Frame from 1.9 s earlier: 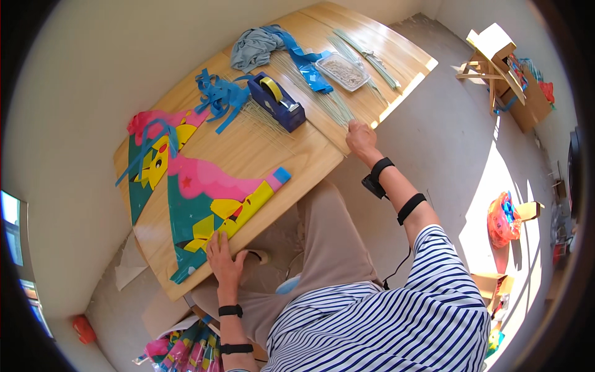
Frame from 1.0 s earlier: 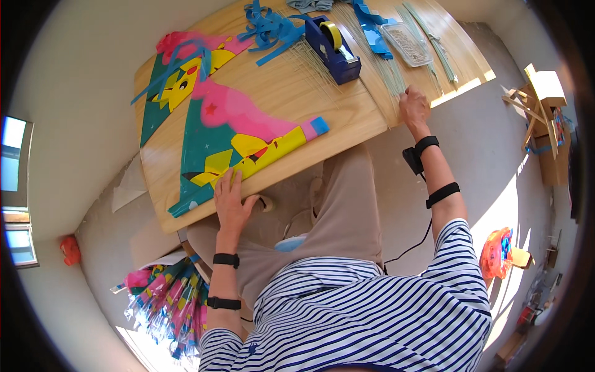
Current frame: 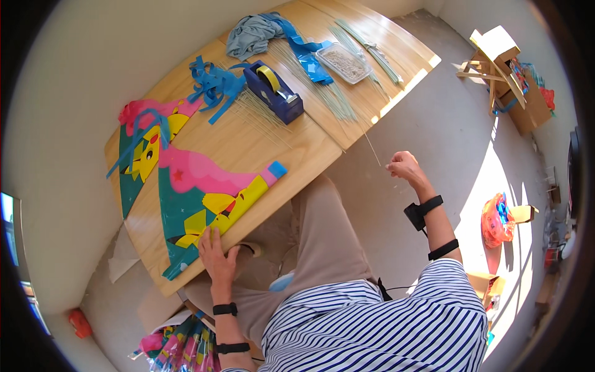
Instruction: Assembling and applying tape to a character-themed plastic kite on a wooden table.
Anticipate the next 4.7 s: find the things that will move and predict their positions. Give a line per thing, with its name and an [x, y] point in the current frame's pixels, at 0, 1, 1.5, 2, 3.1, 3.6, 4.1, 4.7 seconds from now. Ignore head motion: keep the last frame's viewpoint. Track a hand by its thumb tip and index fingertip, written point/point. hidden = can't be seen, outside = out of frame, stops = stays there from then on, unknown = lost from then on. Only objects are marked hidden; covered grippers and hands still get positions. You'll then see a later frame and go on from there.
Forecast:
thin pale kite rod: [371, 146] [369, 121] [254, 202] [220, 217] [219, 216] [223, 221] stops
right hand: [386, 158]/[391, 159] [384, 140]/[383, 142] [327, 196]/[321, 195] [235, 204]/[229, 208] [242, 203]/[237, 204] [243, 203]/[238, 203] [242, 203]/[237, 203] [246, 201]/[240, 201]

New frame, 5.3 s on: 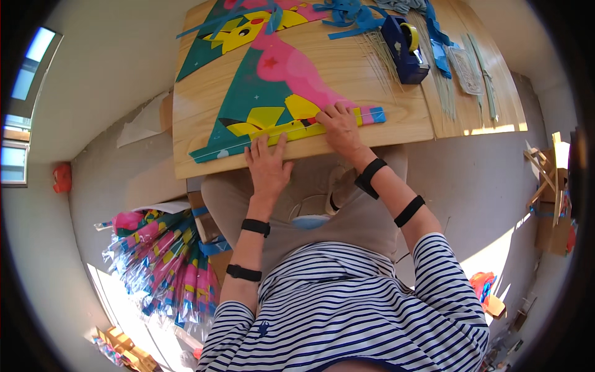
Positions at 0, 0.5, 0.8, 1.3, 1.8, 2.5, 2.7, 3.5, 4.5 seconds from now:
strip of clear tape: hidden hidden hidden hidden hidden [415, 67] [416, 67] [418, 69] [399, 83]
left hand: [291, 164]/[285, 134] [293, 165]/[287, 134] [292, 166]/[284, 134] [290, 164]/[275, 134] [289, 163]/[273, 135] [288, 164]/[272, 138] [287, 164]/[273, 137] [289, 164]/[273, 136] [296, 163]/[278, 135]
right hand: [329, 124]/[321, 120] [335, 121]/[326, 118] [330, 123]/[322, 119] [323, 126]/[314, 121] [332, 111]/[328, 106] [422, 59]/[422, 67] [422, 73]/[420, 77] [423, 79]/[421, 80] [398, 83]/[398, 88]

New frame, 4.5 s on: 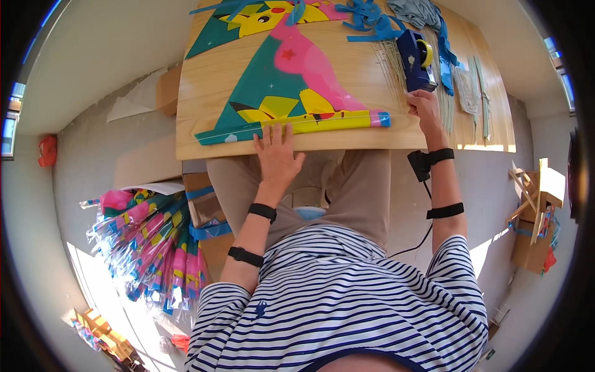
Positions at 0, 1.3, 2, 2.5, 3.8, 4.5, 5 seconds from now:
strip of clear tape: [409, 94] [311, 117] hidden hidden hidden hidden hidden
left hand: [302, 154]/[289, 125] [306, 157]/[299, 127] [301, 154]/[296, 128] [286, 135]/[287, 132] [276, 131]/[277, 119] [295, 142]/[298, 127] [299, 150]/[300, 132]
right hand: [407, 94]/[407, 98] [319, 114]/[318, 119] [312, 138]/[305, 125] [305, 133]/[306, 126] [318, 123]/[314, 119] [313, 124]/[314, 119] [312, 124]/[312, 119]

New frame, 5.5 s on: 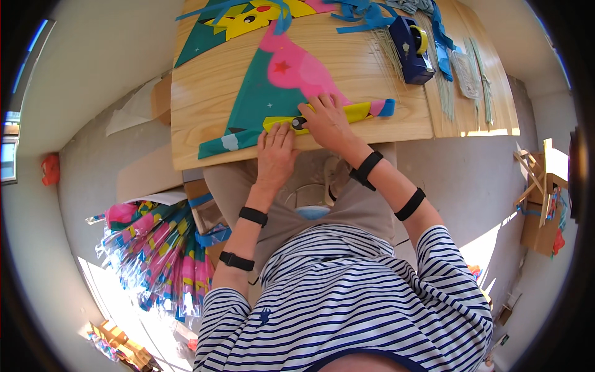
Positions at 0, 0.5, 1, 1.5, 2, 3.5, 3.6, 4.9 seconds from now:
left hand: [296, 152]/[292, 130] [295, 151]/[294, 129] [297, 151]/[295, 129] [292, 162]/[291, 145] [289, 166]/[290, 150] [282, 148]/[283, 133] stops
right hand: [305, 126]/[302, 107] [311, 133]/[305, 109] [317, 120]/[310, 115] [317, 132]/[315, 130] [320, 139]/[317, 134] [349, 114]/[345, 109] [361, 110]/[357, 105] [405, 125]/[405, 124]

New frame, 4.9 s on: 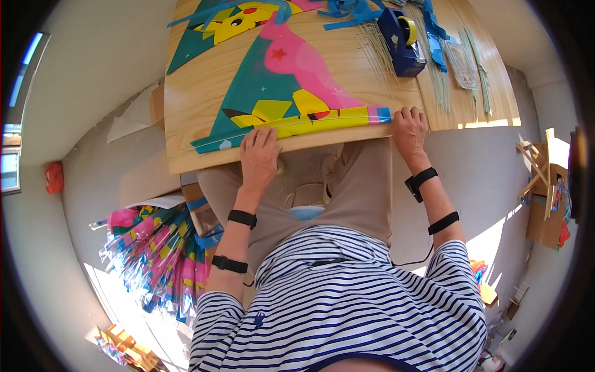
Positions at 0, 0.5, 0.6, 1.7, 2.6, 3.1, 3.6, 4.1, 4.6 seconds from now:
left hand: [277, 149]/[274, 130] [285, 148]/[279, 129] [285, 148]/[279, 129] [238, 92]/[231, 88] [242, 90]/[232, 84] [238, 88]/[235, 80] [235, 90]/[233, 85] stops
right hand: [398, 120]/[398, 119] [314, 134]/[311, 109] [301, 147]/[299, 119] [288, 161]/[294, 130] [289, 160]/[294, 130] [289, 159]/[293, 130] [292, 161]/[294, 131] stops

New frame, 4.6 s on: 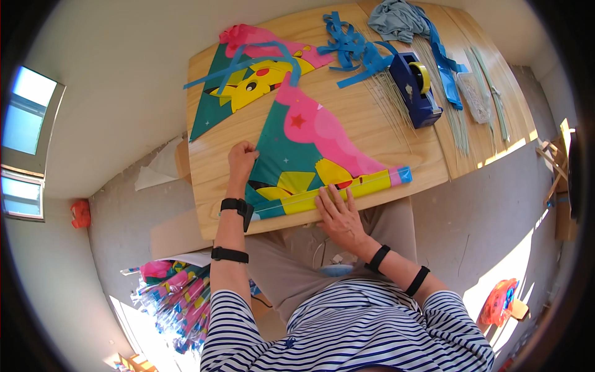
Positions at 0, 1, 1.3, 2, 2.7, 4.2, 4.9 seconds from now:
green and pink Pikachu plastic kite: [306, 159] [307, 161] [306, 158] [319, 171] stops
left hand: [257, 153]/[255, 152] [254, 165]/[252, 157] [255, 168]/[251, 164] [282, 195]/[285, 191] [284, 196]/[286, 194] [289, 204]/[284, 191] [320, 198]/[318, 183]

